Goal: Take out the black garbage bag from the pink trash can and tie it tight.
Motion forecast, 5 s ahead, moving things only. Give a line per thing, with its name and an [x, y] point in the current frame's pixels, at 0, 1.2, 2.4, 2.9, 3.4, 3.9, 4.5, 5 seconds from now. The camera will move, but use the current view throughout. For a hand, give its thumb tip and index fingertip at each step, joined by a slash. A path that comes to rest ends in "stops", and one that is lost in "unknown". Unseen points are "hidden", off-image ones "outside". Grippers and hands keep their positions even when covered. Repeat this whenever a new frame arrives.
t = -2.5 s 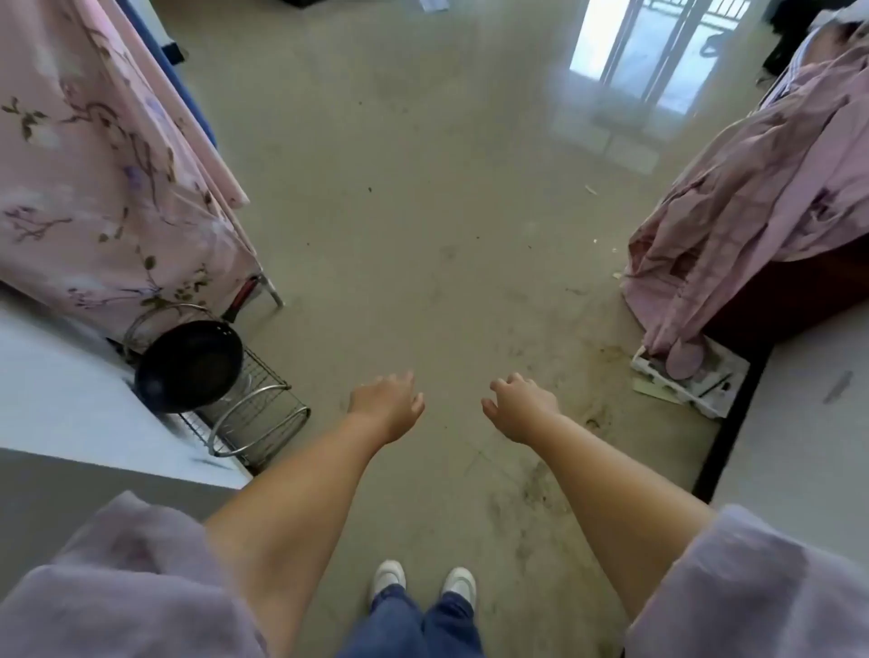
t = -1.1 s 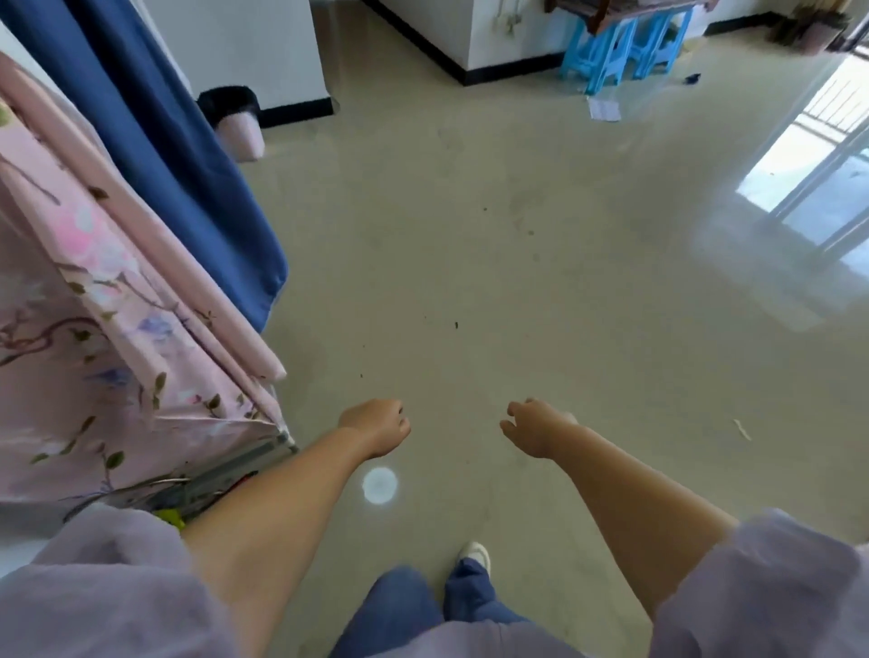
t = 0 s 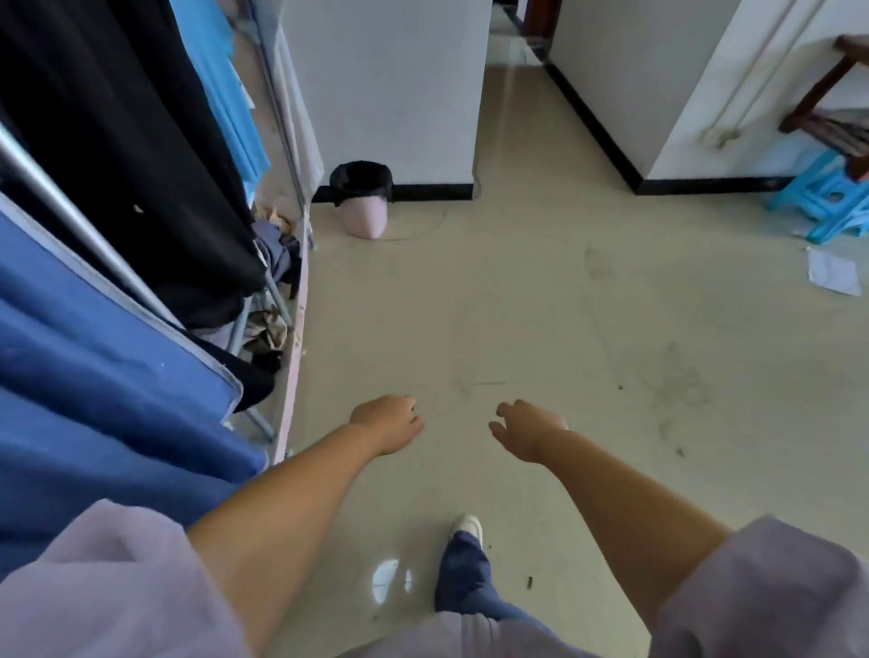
left hand: [416, 411]/[404, 417] [388, 139]/[382, 149] [354, 173]/[355, 182] [348, 193]/[343, 203] [345, 191]/[349, 198] [344, 192]/[347, 191] [330, 177]/[330, 179] [348, 167]/[349, 163]
right hand: [492, 419]/[500, 409] [434, 139]/[438, 147] [390, 160]/[393, 167] [384, 178]/[389, 184] [386, 175]/[387, 192] [392, 177]/[394, 176] [391, 162]/[387, 154] [353, 159]/[353, 160]

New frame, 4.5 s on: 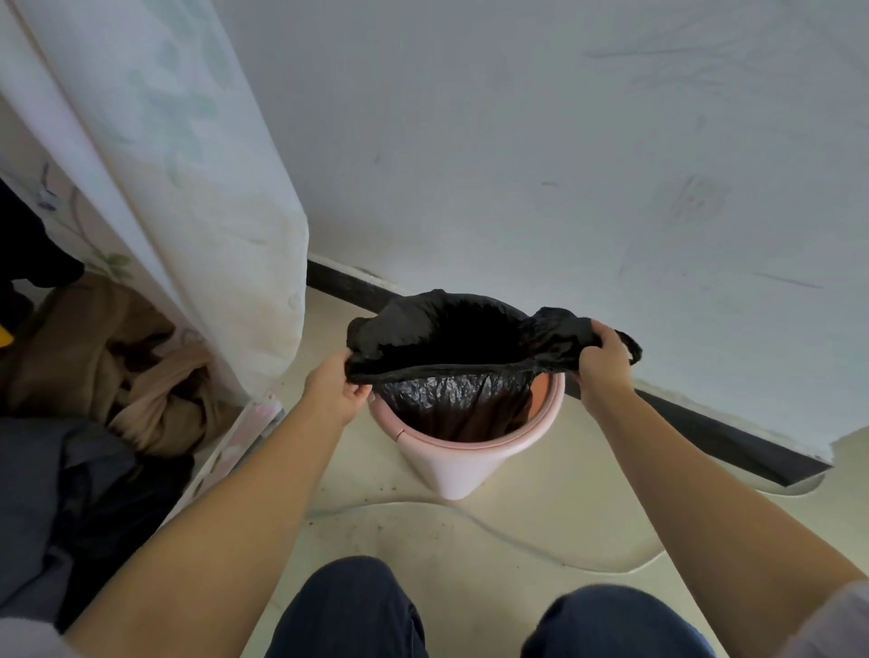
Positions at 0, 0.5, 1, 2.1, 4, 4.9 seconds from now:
black garbage bag: [462, 361] [451, 369] [450, 373] [470, 396] [662, 425] [625, 477]
left hand: [358, 349]/[364, 348] [423, 343]/[435, 329] [396, 320]/[412, 321] [462, 318]/[470, 319] [417, 398]/[387, 408] [572, 386]/[576, 380]
right hand: [588, 365]/[586, 324] [442, 333]/[457, 317] [458, 361]/[461, 343] [502, 370]/[539, 313] [696, 349]/[674, 348] [675, 438]/[675, 422]

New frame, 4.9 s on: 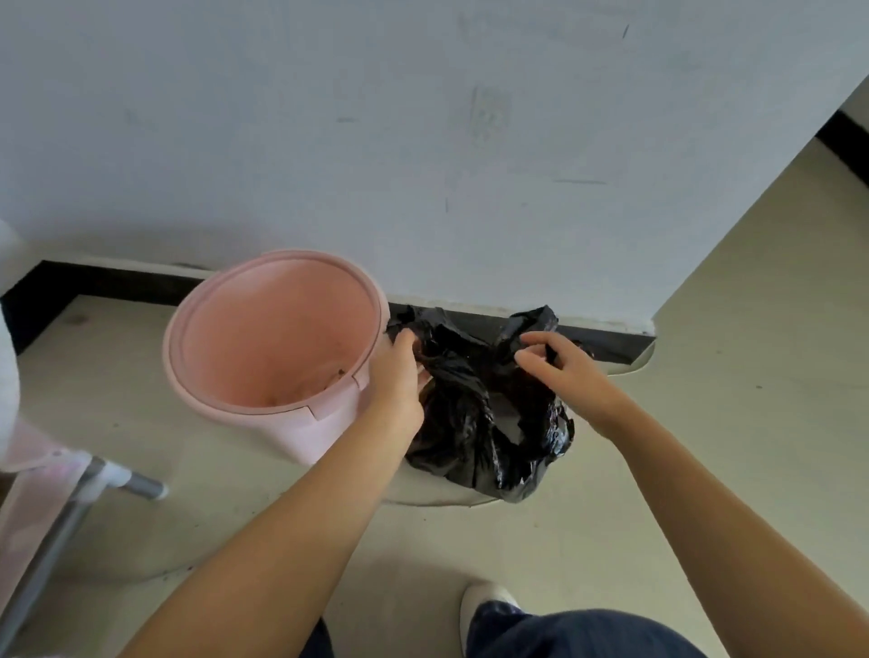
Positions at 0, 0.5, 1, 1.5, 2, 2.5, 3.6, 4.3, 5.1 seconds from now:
black garbage bag: [482, 407] [502, 389] [479, 392] [493, 409] [476, 440] [473, 433] [476, 446] [476, 461] [487, 416]
left hand: [414, 334]/[419, 326] [401, 263]/[408, 263] [488, 275]/[499, 271] [518, 379]/[509, 331] [492, 367]/[506, 372] [447, 366]/[441, 377] [473, 384]/[485, 377] [483, 394]/[483, 394] [483, 369]/[462, 381]
right hand: [514, 356]/[516, 340] [646, 349]/[657, 370] [531, 300]/[514, 272] [531, 295]/[485, 323] [522, 382]/[512, 366] [555, 352]/[529, 349] [560, 349]/[559, 354] [502, 400]/[511, 407] [521, 364]/[531, 370]

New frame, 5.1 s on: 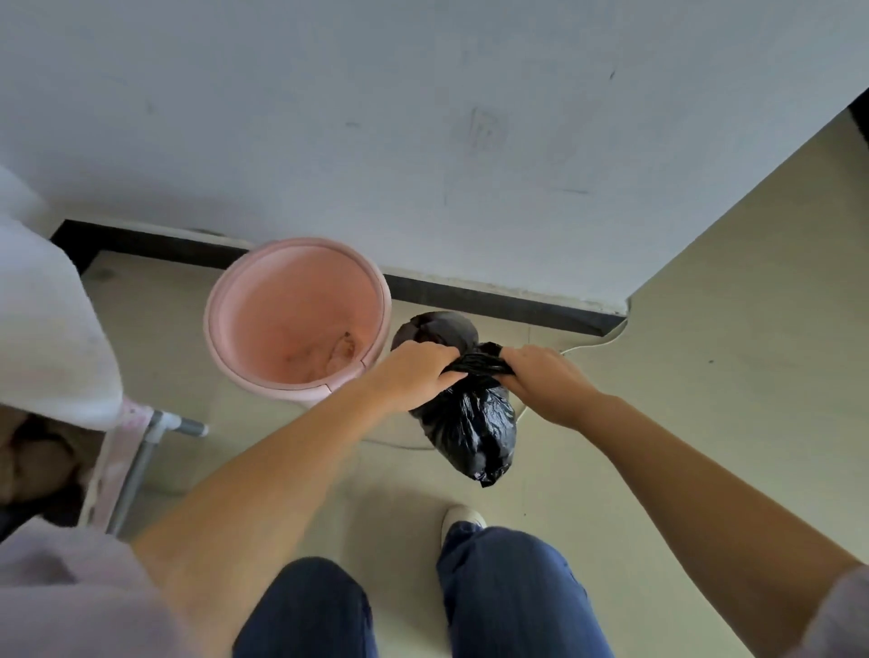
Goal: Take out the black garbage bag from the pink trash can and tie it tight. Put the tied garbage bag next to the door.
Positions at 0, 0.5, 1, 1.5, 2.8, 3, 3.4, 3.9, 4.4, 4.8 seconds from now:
black garbage bag: [464, 403] [549, 281] hidden hidden hidden hidden hidden hidden hidden hidden
left hand: [464, 367]/[447, 373] outside/[366, 74] unknown
right hand: [493, 366]/[503, 367] outside/[706, 24] unknown

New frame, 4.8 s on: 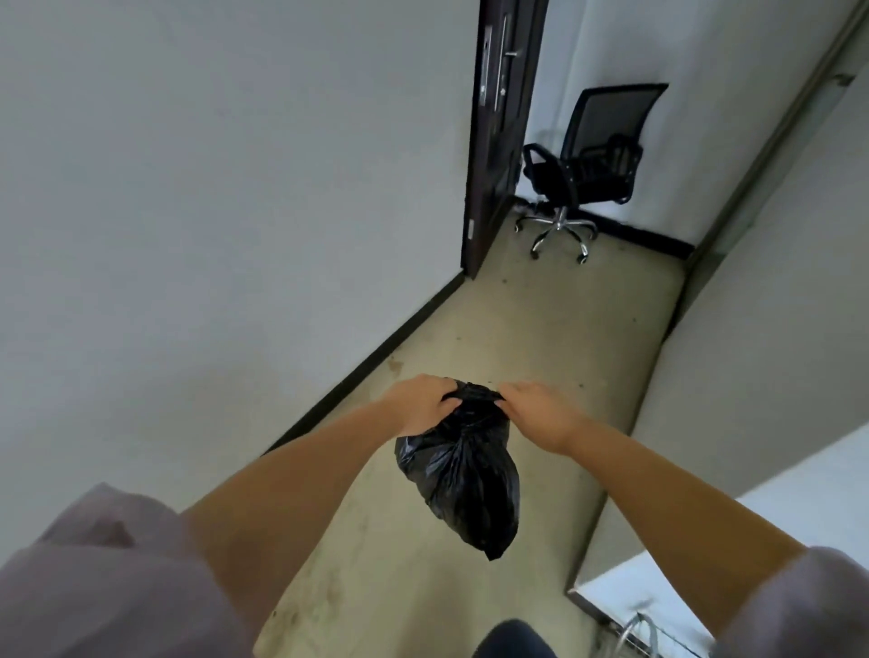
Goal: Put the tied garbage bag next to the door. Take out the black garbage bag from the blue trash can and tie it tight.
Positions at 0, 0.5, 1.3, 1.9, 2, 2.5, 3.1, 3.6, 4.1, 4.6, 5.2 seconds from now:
black garbage bag: [463, 468] [495, 356] [493, 277] [477, 289] [475, 293] [465, 310] [468, 312] [468, 312] [468, 312] [468, 312] hidden
left hand: [458, 394]/[446, 404] [492, 271]/[486, 281] [479, 203]/[479, 209] [438, 226]/[441, 216] [432, 231]/[435, 218] [425, 233]/[428, 219] [426, 233]/[432, 220] [444, 189]/[440, 191] [423, 182]/[419, 189] [396, 235]/[389, 243] [344, 477]/[331, 494]
right hand: [496, 395]/[507, 400] [519, 270]/[526, 278] [496, 194]/[503, 198] [473, 234]/[475, 239] [470, 241]/[473, 245] [468, 271]/[473, 273] [470, 261]/[470, 255] [472, 191]/[476, 196] [452, 174]/[454, 181] [414, 203]/[418, 211] [310, 396]/[312, 400]

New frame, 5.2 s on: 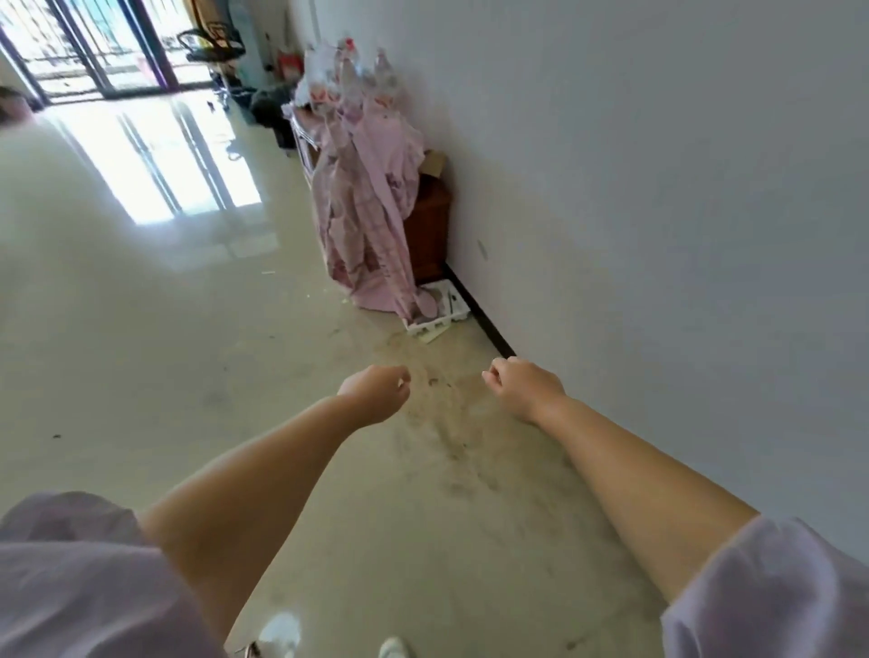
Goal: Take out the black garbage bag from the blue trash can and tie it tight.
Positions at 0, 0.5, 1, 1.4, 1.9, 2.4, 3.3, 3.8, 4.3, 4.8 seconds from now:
left hand: [406, 380]/[408, 379] [270, 308]/[275, 312] [247, 232]/[250, 238] [196, 188]/[199, 195] [174, 144]/[177, 151] [164, 110]/[167, 116] [169, 67]/[172, 72] [152, 56]/[154, 61] [161, 46]/[163, 51] [160, 40]/[162, 44]
right hand: [487, 370]/[497, 383] [340, 286]/[354, 292] [299, 224]/[309, 231] [252, 182]/[260, 190] [225, 142]/[232, 149] [202, 108]/[209, 115] [203, 68]/[208, 74] [182, 59]/[187, 65] [189, 49]/[194, 54] [186, 42]/[191, 47]

